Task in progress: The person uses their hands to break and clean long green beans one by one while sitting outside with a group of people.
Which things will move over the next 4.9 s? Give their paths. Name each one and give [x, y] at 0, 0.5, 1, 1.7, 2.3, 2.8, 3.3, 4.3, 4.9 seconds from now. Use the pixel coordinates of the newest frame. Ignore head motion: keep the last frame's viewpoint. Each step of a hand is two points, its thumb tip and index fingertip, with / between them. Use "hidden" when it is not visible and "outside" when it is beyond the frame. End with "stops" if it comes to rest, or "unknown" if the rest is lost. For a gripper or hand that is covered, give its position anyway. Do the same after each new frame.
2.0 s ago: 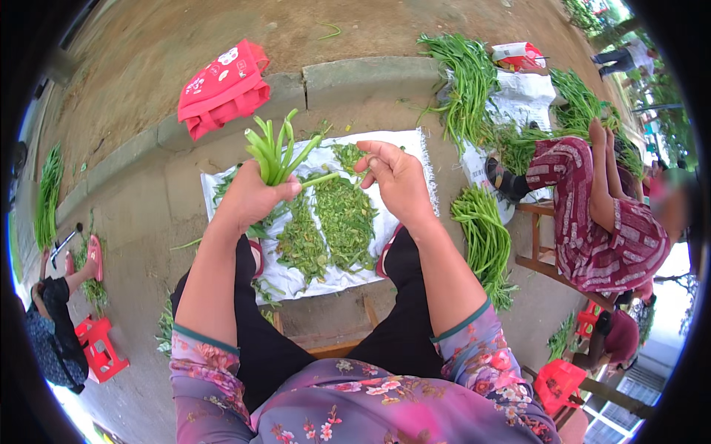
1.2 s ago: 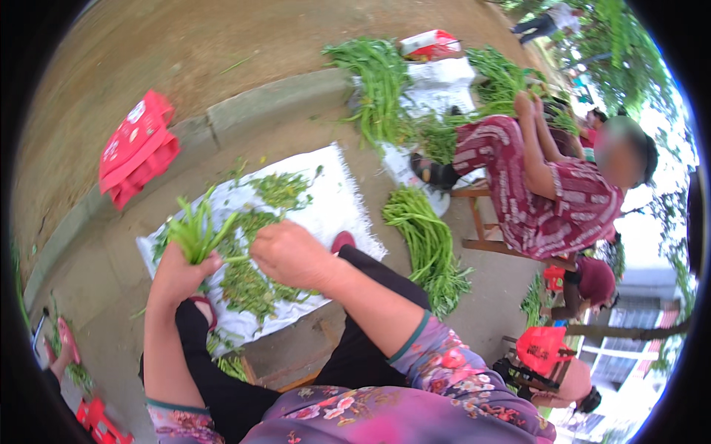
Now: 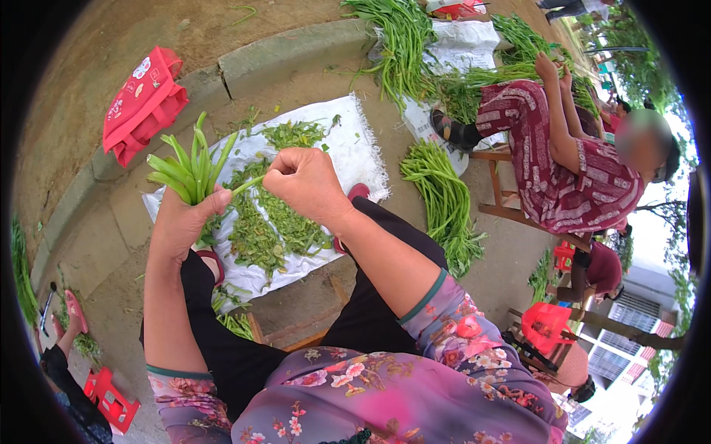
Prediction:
bunch of green vegetable stalks: [197, 178] [181, 175] [195, 177] [202, 179] [185, 178] [188, 178] [206, 183] [204, 181] [197, 173]
left hand: [229, 196]/[218, 190] [216, 187]/[207, 186] [228, 193]/[218, 190] [237, 201]/[227, 194] [216, 195]/[208, 189] [221, 196]/[212, 191] [234, 208]/[224, 194] [237, 202]/[229, 196] [229, 189]/[221, 186]
right hand: [272, 179]/[278, 184] [288, 167]/[290, 171] [268, 177]/[267, 179] [266, 173]/[266, 176] [282, 162]/[284, 158] [282, 198]/[291, 194] [269, 193]/[265, 186] [281, 186]/[284, 187] [294, 163]/[297, 166]

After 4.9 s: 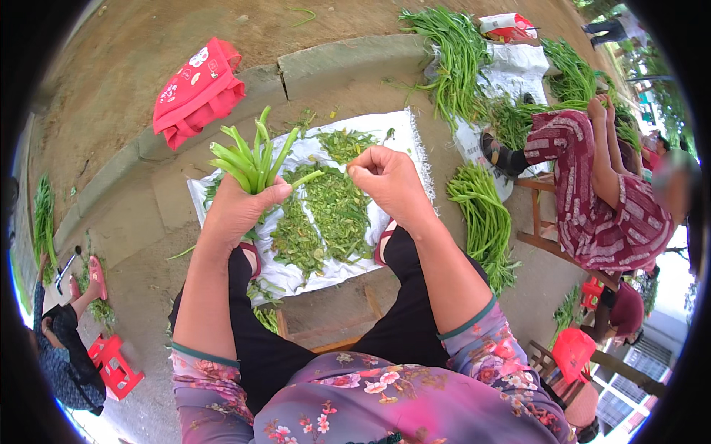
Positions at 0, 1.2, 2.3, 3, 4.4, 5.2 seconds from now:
bunch of green vegetable stalks: [257, 168] [282, 176] [248, 169] [272, 176] [253, 163] [267, 170]
left hand: [287, 188]/[279, 184] [314, 203]/[302, 188] [281, 192]/[274, 184] [300, 206]/[290, 194] [290, 182]/[281, 180] [299, 194]/[287, 189]
right hand: [354, 171]/[356, 175] [341, 175]/[340, 177] [361, 173]/[363, 171] [336, 193]/[333, 187] [371, 146]/[369, 154] [340, 188]/[339, 182]

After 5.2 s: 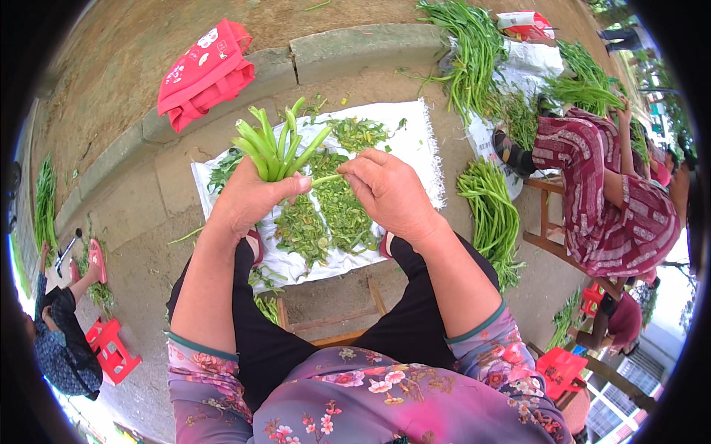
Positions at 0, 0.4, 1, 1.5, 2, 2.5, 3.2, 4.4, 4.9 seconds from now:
bunch of green vegetable stalks: [274, 155] [269, 149] [280, 148] [244, 139] [262, 141] [271, 145] [223, 136] [252, 137] [266, 151]
left hand: [308, 182]/[295, 176] [306, 178]/[297, 169] [312, 174]/[301, 170] [284, 153]/[272, 159] [302, 161]/[290, 159] [312, 167]/[296, 163] [265, 151]/[255, 150] [296, 151]/[281, 156] [303, 172]/[289, 172]
right hand: [351, 178]/[351, 172] [357, 180]/[356, 178] [362, 162]/[361, 166] [385, 136]/[377, 137] [344, 159]/[338, 157] [352, 155]/[350, 160] [376, 153]/[377, 155] [354, 175]/[356, 174] [353, 180]/[354, 179]

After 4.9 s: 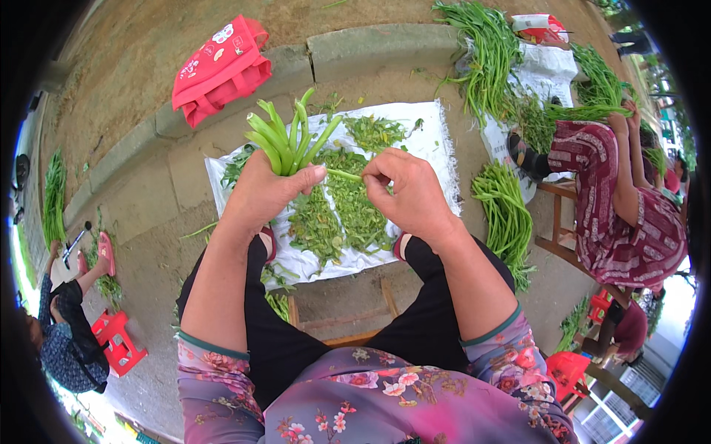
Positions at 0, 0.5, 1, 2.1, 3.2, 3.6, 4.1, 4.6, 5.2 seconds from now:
bunch of green vegetable stalks: [287, 149] [286, 143] [259, 131] [299, 149] [283, 142] [299, 150] [301, 150] [286, 137] [294, 144]
left hand: [324, 172]/[309, 171] [330, 162]/[319, 162] [304, 145]/[295, 148] [337, 169]/[326, 170] [323, 164]/[311, 165] [334, 176]/[324, 174] [334, 174]/[324, 171] [329, 148]/[316, 151] [334, 162]/[324, 161]
right hand: [373, 181]/[375, 180] [380, 167]/[383, 171] [381, 159]/[380, 153] [374, 158]/[368, 153] [380, 171]/[381, 162] [373, 172]/[371, 164] [375, 178]/[379, 179] [372, 183]/[369, 176] [369, 163]/[367, 165]

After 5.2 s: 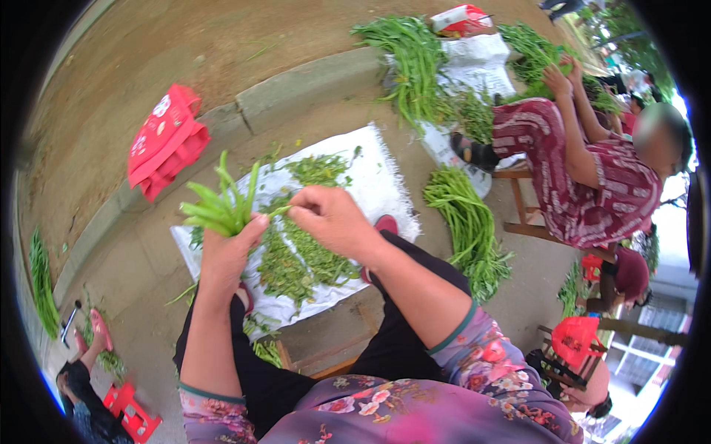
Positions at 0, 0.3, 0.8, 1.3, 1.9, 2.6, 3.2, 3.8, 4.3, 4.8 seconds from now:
bunch of green vegetable stalks: [229, 211] [225, 218] [237, 223] [232, 222] [227, 215] [224, 212] [232, 211] [223, 208] [233, 208] [239, 211]
left hand: [266, 219]/[259, 219] [261, 227]/[256, 227] [268, 232]/[262, 232] [262, 233]/[256, 232] [259, 225]/[250, 221] [258, 221]/[253, 219] [264, 218]/[260, 217] [258, 213]/[251, 213] [267, 221]/[260, 215] [269, 224]/[265, 221]
right hand: [296, 213]/[297, 214] [285, 215]/[288, 216] [300, 228]/[308, 226] [305, 248]/[310, 242] [296, 222]/[289, 209] [297, 227]/[298, 224] [295, 210]/[292, 214] [301, 205]/[297, 201] [289, 215]/[286, 210] [290, 223]/[293, 224]

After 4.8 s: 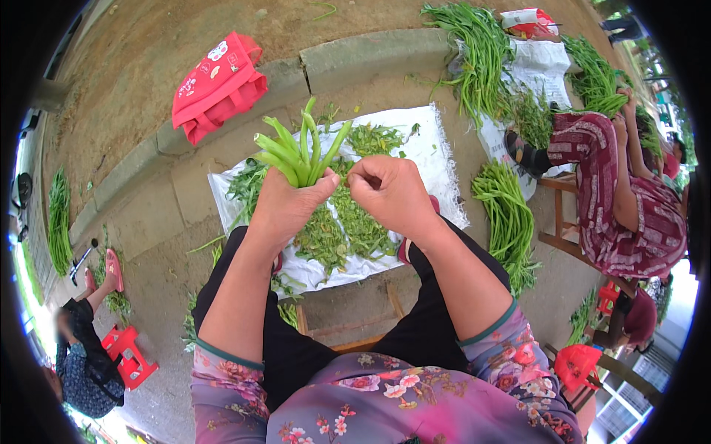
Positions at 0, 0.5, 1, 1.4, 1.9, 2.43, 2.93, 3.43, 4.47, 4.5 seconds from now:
bunch of green vegetable stalks: [302, 161] [295, 146] [269, 139] [277, 141] [286, 140] [292, 139] [317, 146] [334, 147] [331, 183] [328, 183]
left hand: [334, 180]/[328, 176] [334, 160]/[329, 160] [308, 134]/[306, 141] [300, 118]/[303, 135] [311, 128]/[318, 136] [334, 148]/[335, 140] [359, 162]/[351, 149] [376, 185]/[361, 164] [338, 214]/[331, 195] [337, 213]/[331, 194]
right hand: [356, 183]/[358, 185] [352, 159]/[349, 168] [364, 135]/[368, 114] [312, 188]/[325, 156] [339, 169]/[350, 172] [337, 216]/[345, 153] [305, 213]/[310, 172] [330, 198]/[331, 173] [367, 160]/[374, 178] [367, 160]/[375, 179]

